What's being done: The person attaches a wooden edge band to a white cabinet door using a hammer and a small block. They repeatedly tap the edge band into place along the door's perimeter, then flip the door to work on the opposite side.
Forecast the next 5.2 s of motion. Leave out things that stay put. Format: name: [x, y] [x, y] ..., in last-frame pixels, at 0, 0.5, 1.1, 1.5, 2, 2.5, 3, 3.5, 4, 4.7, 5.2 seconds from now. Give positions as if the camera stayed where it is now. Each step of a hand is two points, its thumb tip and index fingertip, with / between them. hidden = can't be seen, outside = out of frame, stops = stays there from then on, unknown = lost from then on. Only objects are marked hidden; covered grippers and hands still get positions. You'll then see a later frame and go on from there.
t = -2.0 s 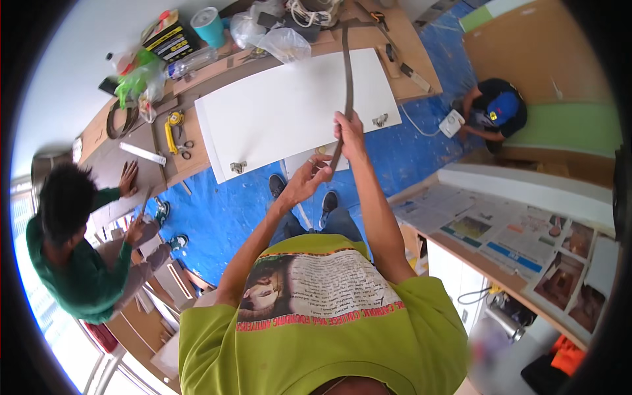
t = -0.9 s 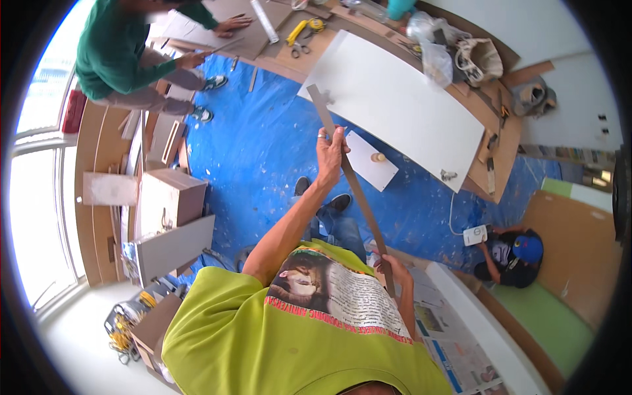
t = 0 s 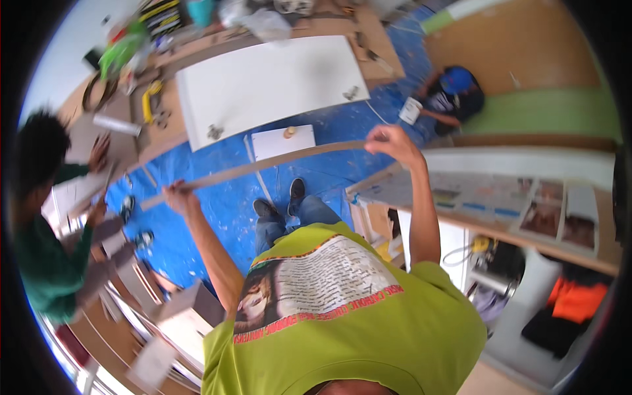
brown wooden edge band strip: [267, 163] [268, 155] [254, 174] [276, 173] [263, 152] [254, 146] [256, 141] [253, 138] stops
left hand: [162, 189]/[169, 186] [160, 206]/[169, 203] [192, 194]/[198, 183] [244, 170]/[252, 163] [215, 161]/[221, 151] [211, 147]/[208, 143] [208, 143]/[207, 140] stops
right hand: [369, 148]/[369, 144] [363, 126]/[359, 113] [365, 150]/[373, 133] [279, 183]/[282, 175] [276, 157]/[276, 150] [267, 148]/[263, 138] [265, 141]/[256, 130] stops

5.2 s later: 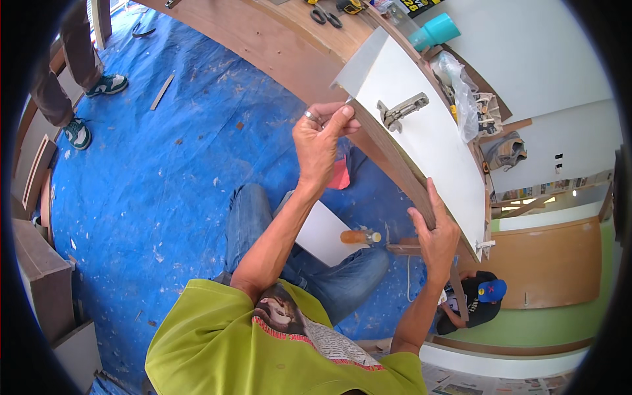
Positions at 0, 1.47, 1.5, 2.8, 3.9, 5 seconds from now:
left hand: [350, 109]/[345, 108] [359, 125]/[377, 117] [359, 124]/[377, 117] [373, 143]/[394, 136] [350, 115]/[345, 116] [392, 150]/[404, 151]
right hand: [412, 211]/[432, 179] [410, 204]/[428, 173] [410, 203]/[428, 173] [409, 198]/[427, 167] [410, 198]/[431, 168] [425, 196]/[440, 175]

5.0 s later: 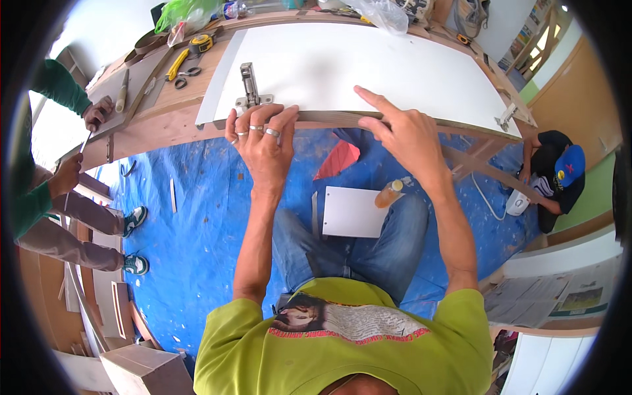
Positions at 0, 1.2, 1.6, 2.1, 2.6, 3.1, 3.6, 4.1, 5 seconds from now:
brown wooden edge band strip: [346, 119] [380, 121] [382, 120] [397, 122] [406, 123] [411, 123] [429, 124] [438, 125] [404, 123]
left hand: [292, 117]/[294, 110] [356, 116]/[364, 109] [366, 117]/[374, 111] [389, 120]/[400, 115] [405, 123]/[414, 117] [411, 121]/[422, 117] [435, 123]/[440, 121] [446, 122]/[448, 121] [468, 130]/[470, 125]
right hand: [366, 124]/[361, 93] [410, 125]/[414, 97] [413, 125]/[420, 96] [436, 128]/[443, 102] [451, 133]/[458, 110] [463, 131]/[470, 113] [482, 137]/[492, 126] [490, 137]/[497, 129] [512, 157]/[519, 157]

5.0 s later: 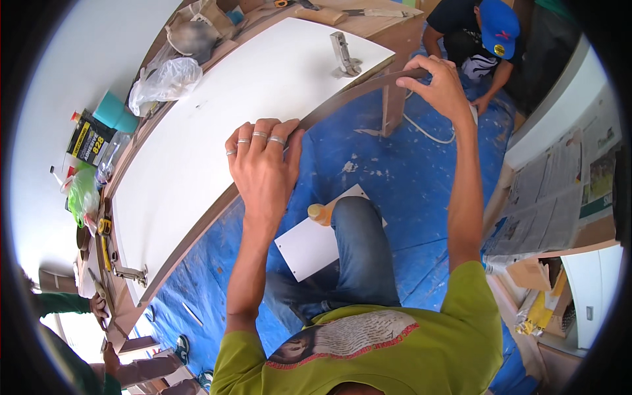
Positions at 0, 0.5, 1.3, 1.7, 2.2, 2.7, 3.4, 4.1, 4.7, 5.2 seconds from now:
brown wooden edge band strip: [233, 193] [235, 186] [234, 189] [237, 184] [244, 177] [257, 166] stops
metal file with wooden handle: [99, 286] [99, 286] [99, 286] [99, 286] [99, 286] [99, 286] [99, 286] [99, 286] [95, 294] [110, 299]
left hand: [296, 132]/[292, 127] [299, 123]/[297, 120] [300, 123]/[298, 121] [302, 121]/[299, 118] [309, 118]/[303, 109] [189, 193]/[182, 178] [189, 192]/[191, 186] [96, 277]/[94, 274] [94, 281]/[88, 279] [153, 324]/[149, 336]
right hand: [403, 84]/[412, 75] [402, 64]/[401, 58] [396, 58]/[393, 51] [375, 72]/[363, 71] [332, 100]/[320, 90] [344, 43]/[357, 32] [190, 162]/[188, 145] [159, 241]/[149, 234] [154, 232]/[147, 225] [114, 268]/[105, 237]

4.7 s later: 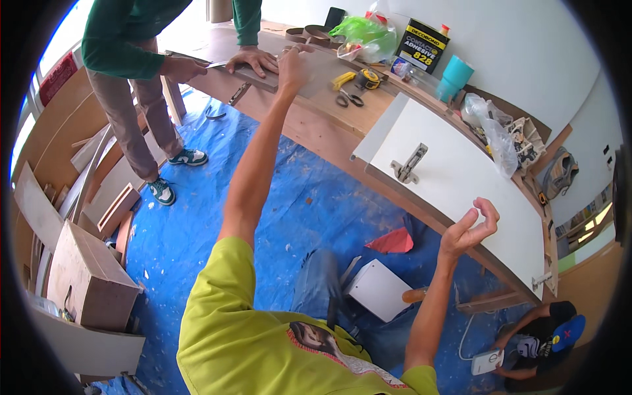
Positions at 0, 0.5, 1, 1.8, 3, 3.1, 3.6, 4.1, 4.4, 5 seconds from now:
metal file with wooden handle: [288, 59] [523, 235] [511, 375] [514, 360] [514, 341] [517, 343] [520, 345] [503, 339] [490, 336] [494, 344]
left hand: [308, 61]/[307, 52] [464, 249]/[481, 261] [490, 230]/[489, 223] [508, 214]/[498, 202] [506, 185]/[499, 172] [504, 179]/[498, 165] [504, 179]/[495, 166] [505, 186]/[497, 172] [505, 187]/[499, 173] [505, 179]/[498, 162]
right hand: [476, 210]/[483, 205] [533, 240]/[519, 201] [520, 369]/[522, 364] [524, 352]/[525, 349] [521, 332]/[523, 327] [525, 338]/[527, 333] [528, 339]/[529, 333] [510, 334]/[513, 329] [497, 325]/[502, 320] [500, 334]/[507, 330]

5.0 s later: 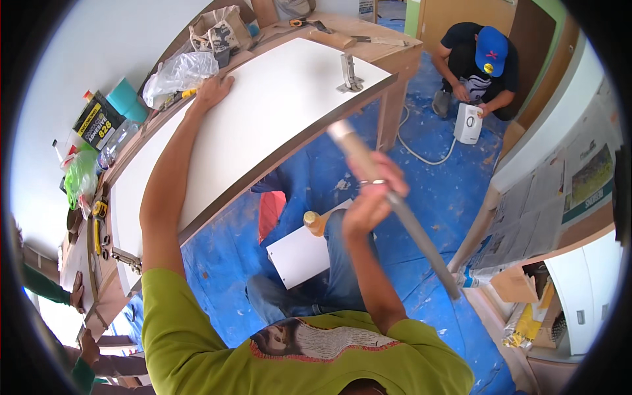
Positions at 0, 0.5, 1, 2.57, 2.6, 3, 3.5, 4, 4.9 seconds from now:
metal file with wooden handle: [393, 197] [416, 157] [440, 128] [333, 263] [324, 239] [338, 239] [253, 296] [216, 319] [177, 353]
left hand: [232, 78]/[219, 77] [225, 81]/[216, 80] [234, 80]/[223, 81] [156, 139]/[156, 134] [157, 139]/[157, 133] [151, 141]/[149, 136] [157, 137]/[155, 134] [160, 133]/[160, 128] [163, 135]/[162, 129]
right hand: [380, 185]/[384, 168] [412, 146]/[410, 132] [441, 118]/[434, 109] [312, 242]/[321, 217] [309, 227]/[319, 205] [332, 229]/[331, 204] [239, 288]/[247, 264] [202, 310]/[206, 292] [171, 352]/[168, 338]

